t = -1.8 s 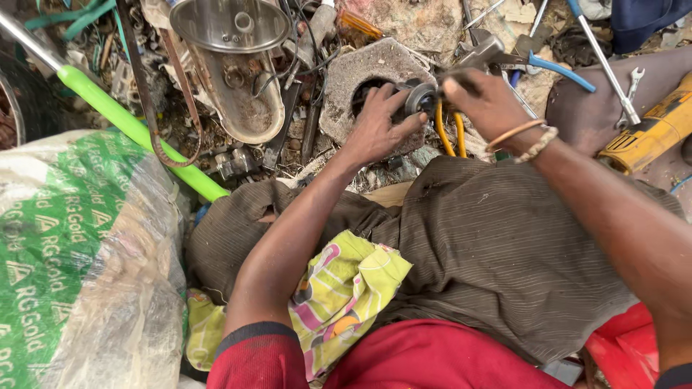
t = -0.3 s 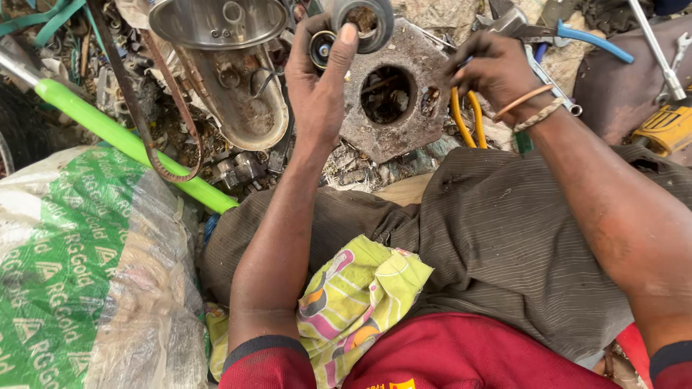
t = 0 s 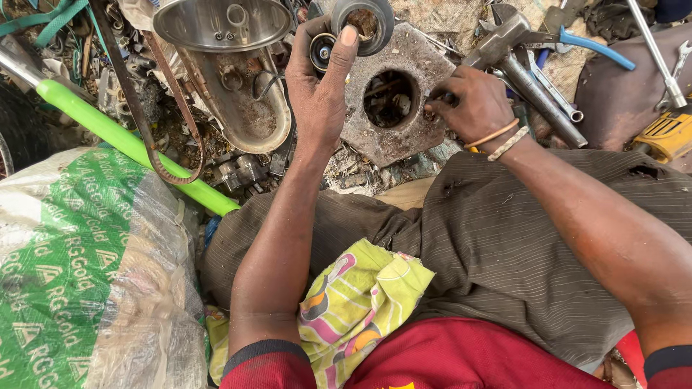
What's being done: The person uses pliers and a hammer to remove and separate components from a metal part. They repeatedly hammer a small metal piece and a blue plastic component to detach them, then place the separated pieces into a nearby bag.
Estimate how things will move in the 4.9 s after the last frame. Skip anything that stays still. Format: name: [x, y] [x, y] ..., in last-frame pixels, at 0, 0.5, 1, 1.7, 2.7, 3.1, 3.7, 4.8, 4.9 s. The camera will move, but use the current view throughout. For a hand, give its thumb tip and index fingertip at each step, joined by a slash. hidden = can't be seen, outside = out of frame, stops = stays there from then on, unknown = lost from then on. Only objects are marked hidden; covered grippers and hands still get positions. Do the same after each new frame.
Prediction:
blue plastic valve with metal stem: [323, 50] [326, 49] [327, 51] [329, 45] [286, 46] [222, 53] [247, 51] [349, 41] [351, 50]
grey round disc housing: [363, 24] [367, 24] [369, 26] [373, 23] [318, 12] [309, 14] [293, 17] hidden hidden
small blue plastic fragment: [460, 72] [450, 80] hidden hidden [435, 138] [114, 35] hidden hidden hidden
left hand: [349, 47]/[345, 29] [354, 47]/[348, 31] [354, 48]/[350, 32] [357, 42]/[356, 29] [304, 30]/[294, 14] [210, 33]/[216, 35] [272, 49]/[276, 14] [374, 56]/[349, 19] [371, 62]/[347, 26]
right hand: [431, 110]/[441, 99] [448, 87]/[447, 81] [450, 85]/[448, 89] [433, 105]/[440, 97] [429, 120]/[425, 125] [187, 79]/outside [361, 81]/[349, 64] [457, 215]/[442, 187] [436, 154]/[427, 112]

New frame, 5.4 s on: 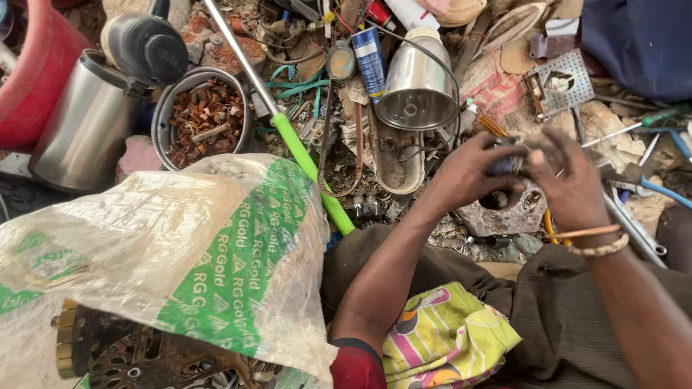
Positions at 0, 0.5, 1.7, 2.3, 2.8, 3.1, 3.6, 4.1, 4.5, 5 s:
steel hammer: [614, 200] [614, 200] [614, 200] [614, 200] [614, 200] [614, 200] [614, 200] [614, 200] [614, 200] [609, 179]
blue plastic valve with metal stem: [504, 162] [507, 166] [530, 176] [521, 159] [488, 126] [485, 126] [493, 168] [495, 160] [487, 153] [476, 152]
brass-coloured metal ring: hidden [540, 192] [525, 199] [543, 182] hidden hidden hidden hidden hidden hidden
left hand: [517, 188]/[523, 149] [508, 194]/[525, 136] [512, 192]/[528, 171] [510, 169]/[516, 146] [480, 137]/[475, 119] [488, 148]/[471, 114] [500, 180]/[487, 163] [506, 172]/[492, 149] [497, 157]/[477, 141] [483, 164]/[468, 146]
right hand: [528, 154]/[545, 129] [561, 172]/[540, 168] [565, 169]/[529, 167] [530, 176]/[530, 158] [349, 287]/[337, 259] [299, 320]/[288, 283] [519, 191]/[519, 160] [519, 167]/[519, 157] [528, 162]/[539, 139] [603, 206]/[633, 193]

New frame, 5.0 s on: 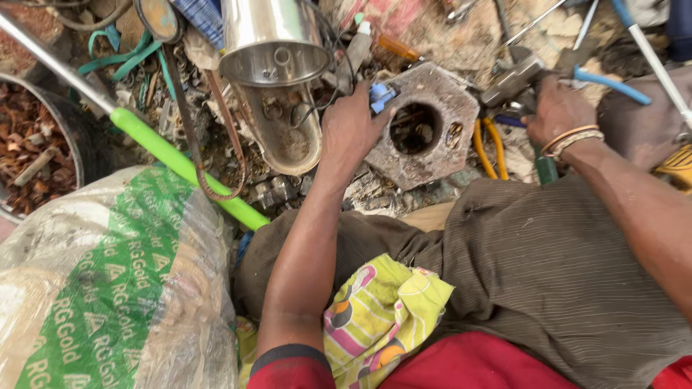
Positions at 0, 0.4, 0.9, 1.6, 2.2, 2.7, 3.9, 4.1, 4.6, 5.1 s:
steel hammer: [530, 89] [518, 94] [430, 111] [441, 94] [449, 92] [468, 69] [468, 75] [468, 75] [478, 83] [490, 70]
blue plastic valve with metal stem: [381, 96] [378, 98] [380, 99] [378, 93] [372, 93] [357, 79] [412, 109] [393, 86] [392, 75] [394, 73]
left hand: [391, 109]/[369, 90] [383, 113]/[366, 102] [382, 118]/[366, 102] [368, 116]/[358, 86] [368, 112]/[359, 100] [369, 93]/[343, 66] [415, 126]/[405, 88] [401, 105]/[394, 70] [390, 87]/[395, 55] [385, 81]/[391, 47]
right hand: [525, 121]/[554, 98] [523, 106]/[537, 93] [422, 121]/[434, 113] [436, 114]/[451, 91] [444, 117]/[459, 88] [462, 83]/[462, 60] [423, 131]/[422, 97] [443, 107]/[467, 65] [490, 126]/[493, 95] [483, 105]/[494, 103]

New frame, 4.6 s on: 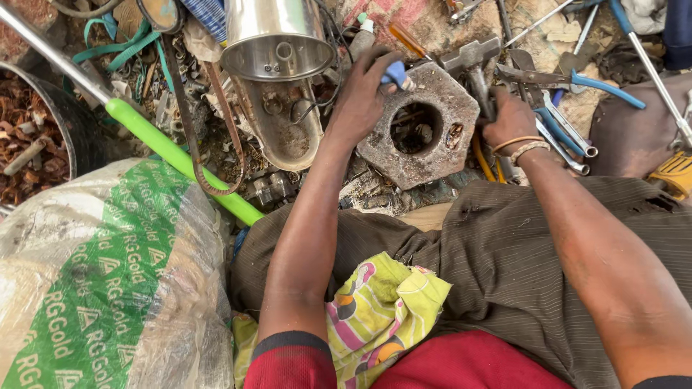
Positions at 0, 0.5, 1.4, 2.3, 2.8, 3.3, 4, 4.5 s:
steel hammer: [480, 84] [494, 73] [468, 91] [472, 104] [429, 103] [445, 102] [457, 105] [437, 109]
left hand: [393, 87]/[399, 55] [388, 81]/[395, 46] [371, 93]/[398, 45] [366, 92]/[396, 47] [389, 102]/[403, 46] [380, 101]/[402, 53] [386, 97]/[401, 49] [387, 101]/[400, 52]
right hand: [491, 128]/[495, 97] [487, 108]/[497, 106] [459, 126]/[479, 101] [450, 130]/[472, 104] [438, 127]/[456, 104] [448, 122]/[469, 96] [448, 127]/[475, 96] [444, 131]/[468, 104]

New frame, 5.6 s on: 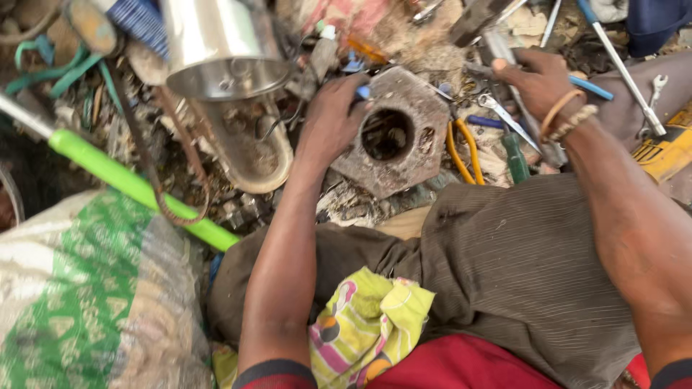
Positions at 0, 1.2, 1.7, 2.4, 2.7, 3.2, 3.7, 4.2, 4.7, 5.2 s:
steel hammer: [504, 59] [474, 63] stops
blue plastic valve with metal stem: [361, 93] [356, 79] [301, 49] [282, 58] [273, 58] [264, 52] [256, 52] [262, 51] [238, 52] [181, 70]
broken blue and black plastic bits: [353, 63] [353, 63] [353, 63] [353, 63] [348, 69] [358, 71] [371, 74] [379, 71] [405, 84] hidden
left hand: [368, 103]/[366, 76] [372, 90]/[358, 68] [317, 64]/[293, 38] [297, 68]/[276, 48] [288, 68]/[264, 46] [281, 66]/[256, 46] [275, 66]/[249, 45] [281, 68]/[255, 47] [255, 57]/[232, 43] [184, 68]/[187, 60]
right hand: [492, 65]/[495, 65] outside outside [373, 44]/[381, 36] [357, 77]/[369, 60] [335, 69]/[341, 62] [349, 65]/[346, 66] [359, 90]/[366, 85] [405, 57]/[396, 67] [185, 51]/[180, 42]

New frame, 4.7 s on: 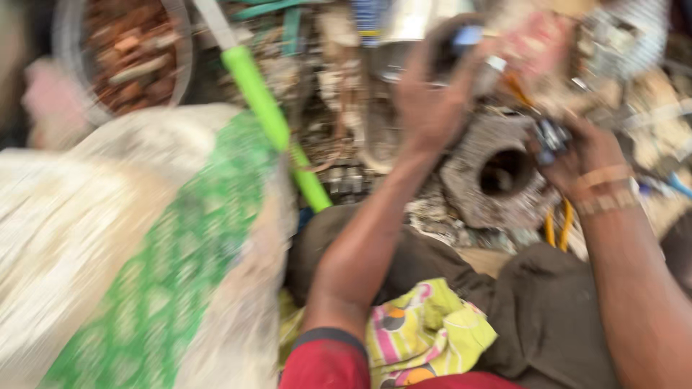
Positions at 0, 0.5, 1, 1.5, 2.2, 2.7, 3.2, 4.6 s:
blue plastic valve with metal stem: [468, 38] [401, 28] [505, 10] [616, 175] [607, 164] [538, 167] [480, 176] [547, 134]
left hand: [484, 50]/[466, 28] [412, 28]/[405, 22] [507, 36]/[504, 2] [597, 192]/[630, 151] [602, 175]/[621, 144] [440, 52]/[448, 54] [431, 61]/[419, 86] [456, 157]/[455, 139]
right hand: [567, 114]/[551, 118] [434, 15]/[429, 5] [573, 163]/[558, 153] [623, 194]/[641, 167] [631, 175]/[609, 172] [546, 176]/[552, 163] [492, 186]/[497, 170] [535, 146]/[551, 129]

